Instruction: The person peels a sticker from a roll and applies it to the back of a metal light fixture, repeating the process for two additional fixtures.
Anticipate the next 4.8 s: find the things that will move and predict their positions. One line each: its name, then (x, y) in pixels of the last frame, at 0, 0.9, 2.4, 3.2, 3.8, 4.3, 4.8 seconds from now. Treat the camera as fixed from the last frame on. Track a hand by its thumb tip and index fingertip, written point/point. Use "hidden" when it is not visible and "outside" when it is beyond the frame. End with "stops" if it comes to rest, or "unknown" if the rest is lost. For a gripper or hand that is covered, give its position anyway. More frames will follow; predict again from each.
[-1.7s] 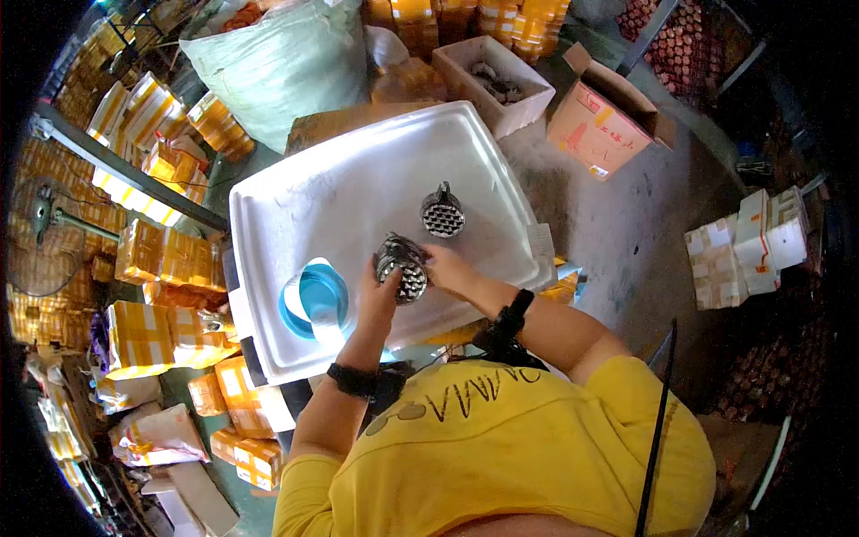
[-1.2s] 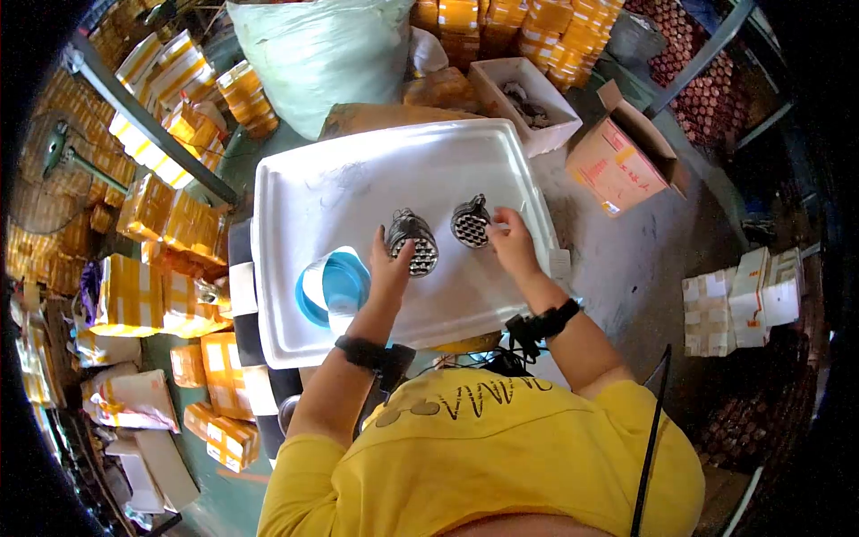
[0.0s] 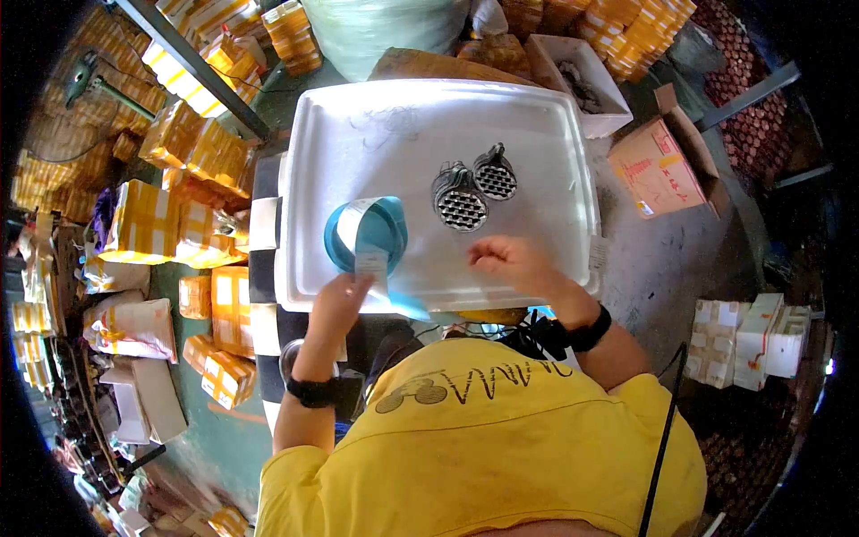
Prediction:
white sticker label: hidden hidden hidden hidden hidden (366, 279) (547, 262)
left hand: (367, 279)/(358, 287) (344, 238)/(396, 234) (350, 258)/(365, 243) (326, 254)/(357, 254) (333, 238)/(351, 235) (340, 245)/(364, 247) (347, 275)/(337, 277)
right hand: (482, 264)/(472, 255) (406, 261)/(399, 252) (680, 415)/(688, 404) (358, 276)/(362, 264) (363, 259)/(355, 235) (373, 272)/(369, 270) (579, 252)/(582, 244)

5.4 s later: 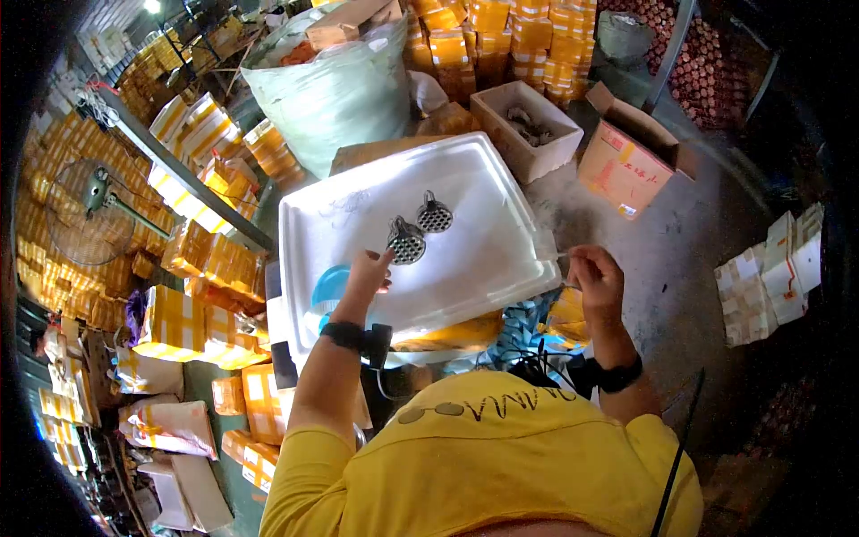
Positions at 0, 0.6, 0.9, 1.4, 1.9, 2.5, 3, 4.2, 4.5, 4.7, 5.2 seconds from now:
round perforated metal fixture: (407, 247) (385, 239) (356, 258) (360, 291) (378, 305) (374, 305) (373, 312) (359, 299) (356, 300) (360, 300) (364, 293)
white sticker label: (550, 252) (524, 245) (472, 233) (386, 235) (391, 262) (389, 266) (386, 276) (355, 257) (351, 259) (353, 258) (360, 252)
left hand: (391, 251)/(387, 263) (368, 239)/(368, 240) (354, 266)/(356, 247) (352, 280)/(362, 268) (376, 293)/(385, 272) (374, 294)/(382, 276) (373, 297)/(384, 280) (351, 282)/(365, 266) (352, 278)/(362, 269) (356, 273)/(364, 273) (353, 272)/(358, 269)
right hand: (573, 261)/(572, 257) (545, 250)/(548, 244) (495, 241)/(495, 214) (406, 231)/(408, 223) (407, 259)/(396, 248) (405, 265)/(393, 250) (404, 260)/(375, 264) (362, 246)/(357, 240) (354, 251)/(353, 244) (354, 252)/(351, 246) (366, 264)/(354, 220)

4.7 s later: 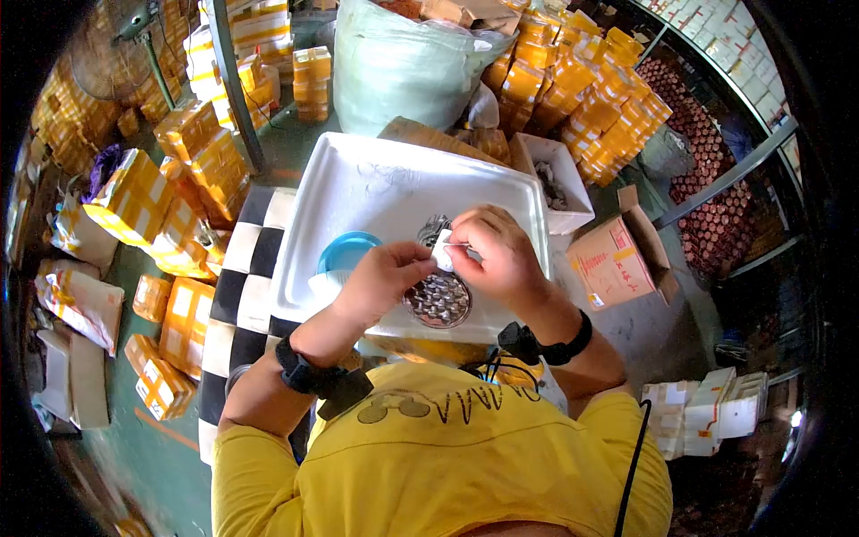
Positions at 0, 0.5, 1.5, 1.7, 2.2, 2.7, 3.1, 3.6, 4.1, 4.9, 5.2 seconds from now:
round perforated metal fixture: (438, 297) (433, 291) (425, 308) (419, 323) (428, 344) (482, 324) (489, 278) (489, 289) stops
white sticker label: (443, 250) (447, 245) (445, 261) (444, 279) (454, 306) (491, 290) hidden hidden hidden hidden hidden
left hand: (431, 264)/(433, 266) (428, 261)/(430, 259) (429, 278)/(433, 278) (440, 286)/(440, 281) (452, 292)/(448, 293) (419, 296)/(424, 295) (346, 297)/(344, 279) (347, 255)/(351, 257) (342, 264)/(345, 289) (390, 268)/(400, 283) (398, 272)/(408, 286)
right hand: (457, 247)/(464, 242) (452, 262)/(460, 212) (438, 278)/(439, 269) (445, 293)/(446, 288) (462, 297)/(462, 295) (490, 278)/(487, 277) (487, 252)/(486, 242) (372, 316)/(370, 318) (406, 280)/(402, 269) (419, 281)/(416, 268) (423, 286)/(421, 274)

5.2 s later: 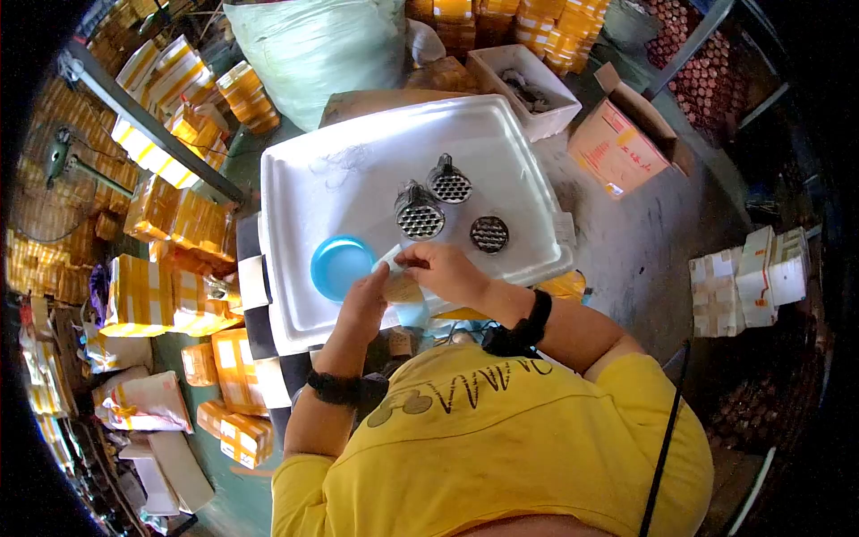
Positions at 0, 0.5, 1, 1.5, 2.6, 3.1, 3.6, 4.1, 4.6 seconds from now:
round perforated metal fixture: hidden hidden hidden hidden (395, 209) (421, 281) (427, 297) stops
white sticker label: hidden hidden (392, 285) (410, 289) (540, 219) (450, 232) (448, 250) (445, 254) (440, 260)
left hand: (380, 265)/(398, 272) (373, 264)/(394, 263) (365, 258)/(382, 259) (377, 263)/(396, 267) (386, 214)/(386, 206) (408, 259)/(410, 255) (424, 278)/(433, 261) (424, 278)/(434, 264) (420, 272)/(428, 263)
right hand: (409, 270)/(402, 259) (404, 273)/(399, 262) (402, 267)/(401, 261) (427, 279)/(430, 272) (557, 225)/(554, 220) (468, 231)/(462, 216) (460, 244)/(447, 226) (459, 248)/(446, 230) (455, 256)/(440, 233)

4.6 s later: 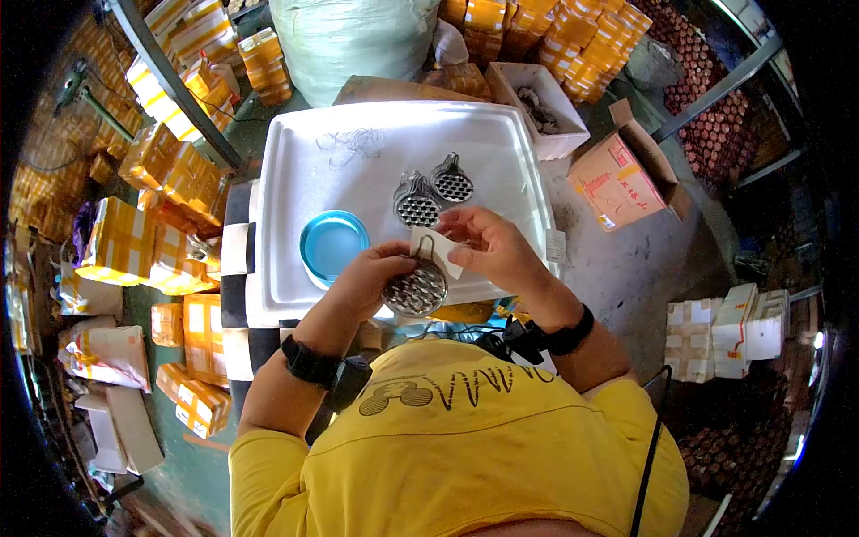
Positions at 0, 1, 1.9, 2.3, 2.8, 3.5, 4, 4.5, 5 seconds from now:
round perforated metal fixture: (415, 287) (425, 284) (427, 280) (424, 280) (429, 282) (423, 304) (426, 307) (436, 303) (439, 290)
white sticker label: (438, 250) (421, 237) (422, 229) (423, 223) (429, 225) (425, 252) (428, 256) (436, 255) (433, 240)
left hand: (414, 260)/(422, 253) (411, 259)/(421, 247) (417, 248)/(425, 244) (411, 246)/(416, 246) (416, 246)/(422, 248) (423, 274)/(420, 263) (424, 271)/(413, 272) (440, 271)/(432, 262) (430, 257)/(428, 247)
right hand: (454, 249)/(442, 223) (443, 234)/(445, 224) (434, 229)/(441, 220) (430, 237)/(430, 203) (428, 236)/(432, 223) (426, 259)/(435, 254) (438, 258)/(440, 255) (435, 250)/(437, 245) (438, 260)/(438, 255)

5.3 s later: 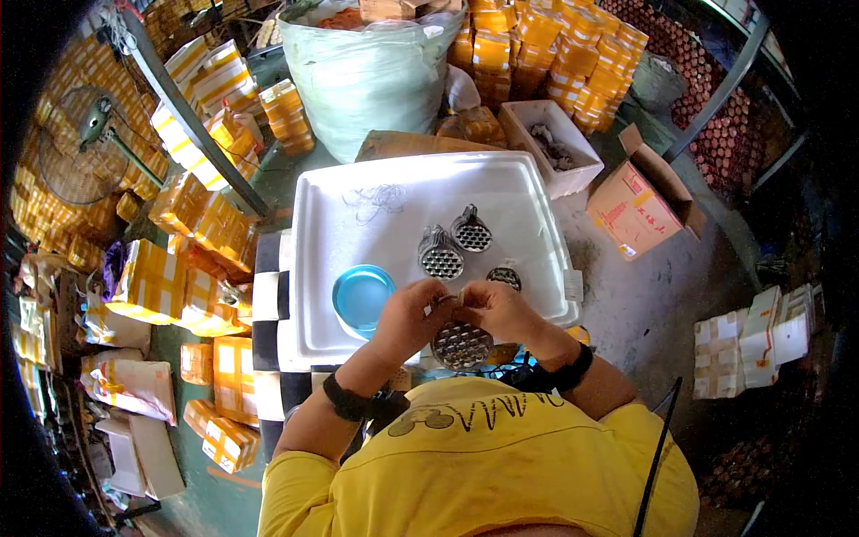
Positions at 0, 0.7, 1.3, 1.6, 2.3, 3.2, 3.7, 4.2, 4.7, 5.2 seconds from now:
round perforated metal fixture: (462, 342) (457, 343) (454, 358) (457, 370) (501, 287) stops
round perforated metal fixture: hidden hidden hidden hidden hidden hidden (445, 259) (432, 258) (433, 279) (427, 318)
white sticker label: (452, 301) (458, 298) (455, 319) (461, 332) (513, 264) (511, 266) (511, 266) (511, 266) hidden hidden
white sticker label: hidden hidden hidden hidden hidden (574, 259) (561, 270) (552, 256) (512, 263) (472, 262)
left hand: (451, 305)/(444, 301) (454, 312)/(445, 312) (454, 335)/(446, 332) (449, 343)/(444, 341) (411, 313)/(417, 306) (400, 294)/(397, 290) (431, 263)/(416, 248) (412, 248)/(411, 233) (419, 279)/(431, 261) (418, 295)/(419, 295)
right hand: (455, 314)/(457, 311) (461, 307)/(465, 302) (459, 322)/(456, 316) (461, 341)/(461, 335) (521, 270)/(521, 261) (581, 264)/(578, 260) (562, 283)/(565, 284) (559, 267)/(567, 252) (522, 269)/(513, 265) (481, 270)/(474, 262)

